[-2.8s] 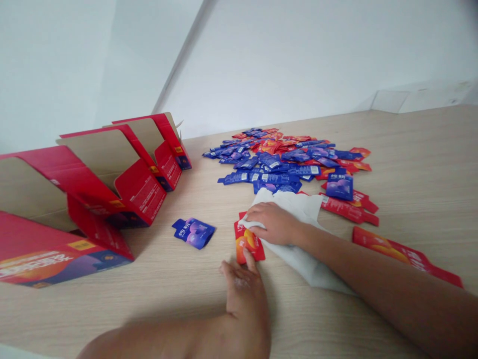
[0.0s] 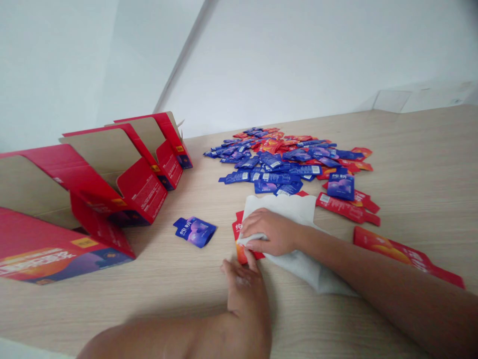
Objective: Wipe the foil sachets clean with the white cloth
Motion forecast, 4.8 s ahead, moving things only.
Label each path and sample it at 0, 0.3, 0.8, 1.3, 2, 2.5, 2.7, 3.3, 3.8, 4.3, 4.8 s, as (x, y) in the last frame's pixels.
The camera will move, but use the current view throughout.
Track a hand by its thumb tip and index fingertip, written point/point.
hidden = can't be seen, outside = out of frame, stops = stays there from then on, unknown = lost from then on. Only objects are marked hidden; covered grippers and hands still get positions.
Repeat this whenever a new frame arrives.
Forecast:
right hand: (247, 249)/(242, 245) (250, 235)/(243, 229) (248, 236)/(243, 231) (247, 239)/(241, 234) (248, 229)/(246, 227) (248, 238)/(244, 237) (250, 231)/(248, 231) (251, 228)/(252, 229) (250, 228)/(249, 227) (250, 247)/(245, 245) (251, 229)/(249, 228)

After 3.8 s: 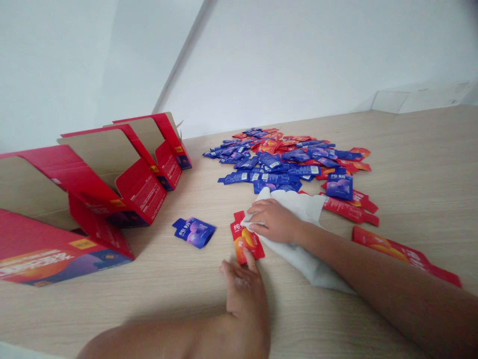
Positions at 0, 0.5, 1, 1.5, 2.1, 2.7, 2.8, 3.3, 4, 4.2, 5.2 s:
white cloth: (299, 237) (293, 244) (298, 237) (292, 245) (291, 246) (297, 240) (295, 241) (298, 238) (297, 239) (296, 240) (290, 247)
right hand: (250, 228)/(249, 227) (250, 248)/(244, 245) (251, 230)/(249, 229) (245, 243)/(240, 241) (246, 249)/(242, 248) (249, 229)/(247, 229) (248, 236)/(246, 236) (250, 227)/(249, 228) (249, 228)/(248, 228) (248, 232)/(247, 232) (244, 246)/(243, 246)

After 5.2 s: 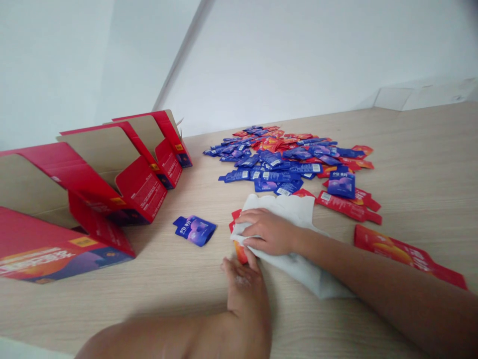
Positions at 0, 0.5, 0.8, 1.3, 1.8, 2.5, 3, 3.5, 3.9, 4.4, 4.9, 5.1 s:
white cloth: (292, 245) (298, 239) (293, 246) (297, 240) (294, 244) (298, 239) (294, 243) (294, 244) (299, 238) (295, 242) stops
right hand: (245, 245)/(244, 244) (248, 228)/(248, 229) (244, 244)/(243, 243) (248, 231)/(248, 232) (245, 237)/(244, 237) (249, 228)/(248, 228) (246, 240)/(246, 239) (246, 244)/(246, 241) (249, 225)/(249, 226) (247, 236)/(247, 235) (248, 242)/(248, 241) (248, 235)/(248, 235)

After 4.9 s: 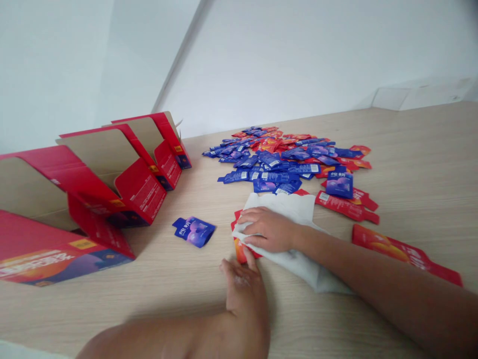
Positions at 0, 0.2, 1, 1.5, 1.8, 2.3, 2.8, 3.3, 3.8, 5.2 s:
right hand: (246, 242)/(247, 242) (246, 236)/(247, 236) (247, 234)/(247, 234) (247, 231)/(246, 232) (248, 227)/(248, 227) (245, 245)/(245, 244) (245, 237)/(245, 237) (245, 232)/(246, 233) (247, 228)/(245, 226) (248, 233)/(243, 229)

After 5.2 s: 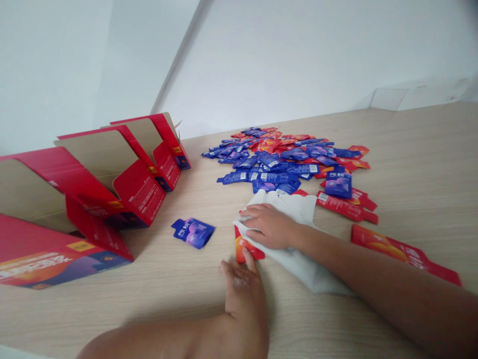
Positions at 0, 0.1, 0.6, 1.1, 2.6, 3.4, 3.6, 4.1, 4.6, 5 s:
right hand: (247, 234)/(242, 229) (247, 233)/(242, 226) (248, 238)/(239, 232) (249, 239)/(245, 239) (250, 229)/(251, 230) (250, 236)/(251, 235) (250, 237)/(252, 236) (250, 240)/(251, 239) (250, 236)/(250, 235) (250, 229)/(250, 230)

